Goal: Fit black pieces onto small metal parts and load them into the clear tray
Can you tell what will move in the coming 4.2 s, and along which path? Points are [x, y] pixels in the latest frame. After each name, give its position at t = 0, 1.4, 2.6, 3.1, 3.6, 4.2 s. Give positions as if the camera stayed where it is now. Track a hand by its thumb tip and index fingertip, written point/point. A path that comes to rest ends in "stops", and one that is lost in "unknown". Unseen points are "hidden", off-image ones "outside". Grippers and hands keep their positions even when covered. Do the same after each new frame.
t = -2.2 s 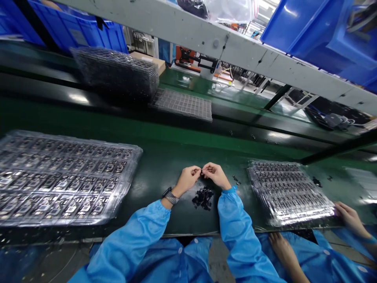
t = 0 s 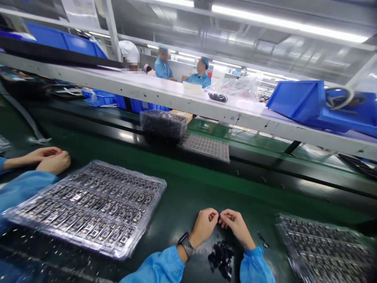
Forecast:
right hand: [220, 215]/[220, 219] [221, 214]/[221, 216] [223, 214]/[223, 213] [226, 210]/[225, 211] [224, 207]/[227, 209] [224, 200]/[227, 202]

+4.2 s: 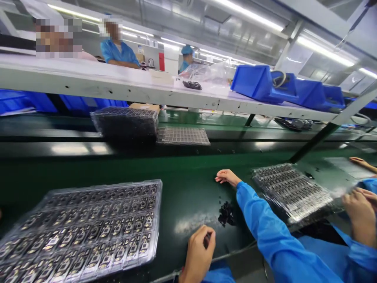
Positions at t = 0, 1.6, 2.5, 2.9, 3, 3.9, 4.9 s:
small metal part: hidden [206, 148] [209, 176] [210, 179] stops
left hand: [213, 232]/[215, 240] [213, 149]/[210, 148] [210, 179]/[206, 178] [212, 180]/[209, 179] stops

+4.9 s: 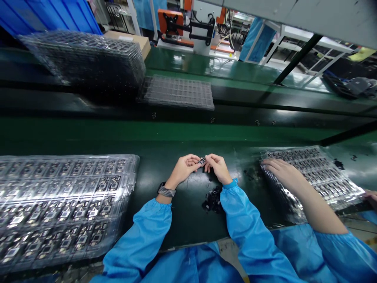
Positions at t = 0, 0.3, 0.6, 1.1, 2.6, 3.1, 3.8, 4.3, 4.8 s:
small metal part: [202, 161] [200, 162] [199, 160] [124, 200] hidden hidden hidden hidden hidden
small metal part: hidden hidden hidden hidden hidden hidden [191, 120] [199, 155] [203, 158]
left hand: [203, 165]/[200, 162] [204, 165]/[201, 160] [203, 163]/[202, 160] [124, 207]/[125, 195] [195, 122]/[188, 119] [190, 120]/[185, 118] [193, 121]/[194, 126] [200, 157]/[199, 156] [204, 161]/[203, 158]
right hand: [204, 157]/[204, 163] [204, 158]/[205, 163] [207, 155]/[205, 159] [207, 158]/[207, 160] [212, 183]/[212, 183] [207, 174]/[208, 173] [209, 162]/[209, 160] stops

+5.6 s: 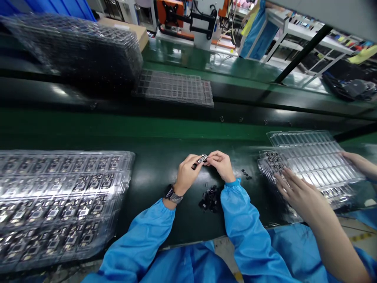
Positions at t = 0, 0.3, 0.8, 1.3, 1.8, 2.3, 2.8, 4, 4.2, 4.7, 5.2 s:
small metal part: [201, 160] [200, 160] [200, 160] [201, 161] [203, 163] [200, 161] [36, 211] hidden hidden hidden hidden
left hand: [201, 163]/[205, 158] [201, 162]/[204, 158] [200, 163]/[204, 157] [201, 162]/[205, 157] [203, 163]/[207, 159] [201, 164]/[203, 159] [61, 217]/[59, 207] [118, 158]/[113, 148] [177, 130]/[176, 129] [211, 118]/[205, 116] [207, 115]/[206, 116]
right hand: [206, 159]/[209, 158] [206, 159]/[209, 158] [206, 159]/[208, 154] [207, 154]/[207, 158] [208, 154]/[208, 162] [209, 155]/[208, 159] [206, 158]/[207, 161] [204, 169]/[204, 170] [205, 182]/[206, 180] [203, 183]/[202, 181] [200, 180]/[199, 180]

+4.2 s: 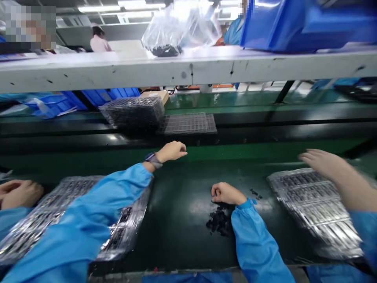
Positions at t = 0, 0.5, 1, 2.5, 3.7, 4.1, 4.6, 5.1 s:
small metal part: hidden hidden [208, 139] [205, 181] stops
left hand: [185, 154]/[185, 154] [215, 142]/[210, 141] [212, 140]/[211, 141] [204, 180]/[205, 179] [204, 184]/[205, 179] stops
right hand: [214, 201]/[214, 199] [213, 204]/[211, 201] [210, 200]/[209, 200] [210, 183]/[212, 182] [208, 180]/[208, 176] stops

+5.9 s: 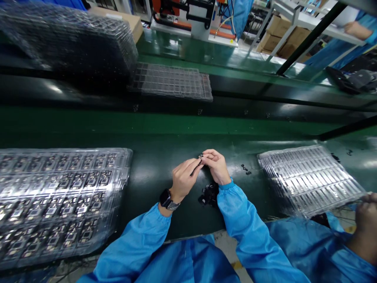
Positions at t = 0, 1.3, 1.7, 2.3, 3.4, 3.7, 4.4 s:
small metal part: [199, 160] [174, 193] [16, 195] hidden hidden hidden hidden
small metal part: hidden hidden hidden hidden hidden [160, 106] [186, 123]
left hand: [200, 166]/[202, 161] [172, 196]/[176, 188] [25, 195]/[21, 193] [49, 177]/[41, 174] [172, 110]/[169, 109] [169, 109]/[167, 109] [183, 119]/[186, 121]
right hand: [202, 158]/[204, 154] [206, 154]/[206, 153] [202, 156]/[202, 156] [201, 156]/[201, 158] [202, 191]/[200, 187] [201, 181]/[198, 177] unknown

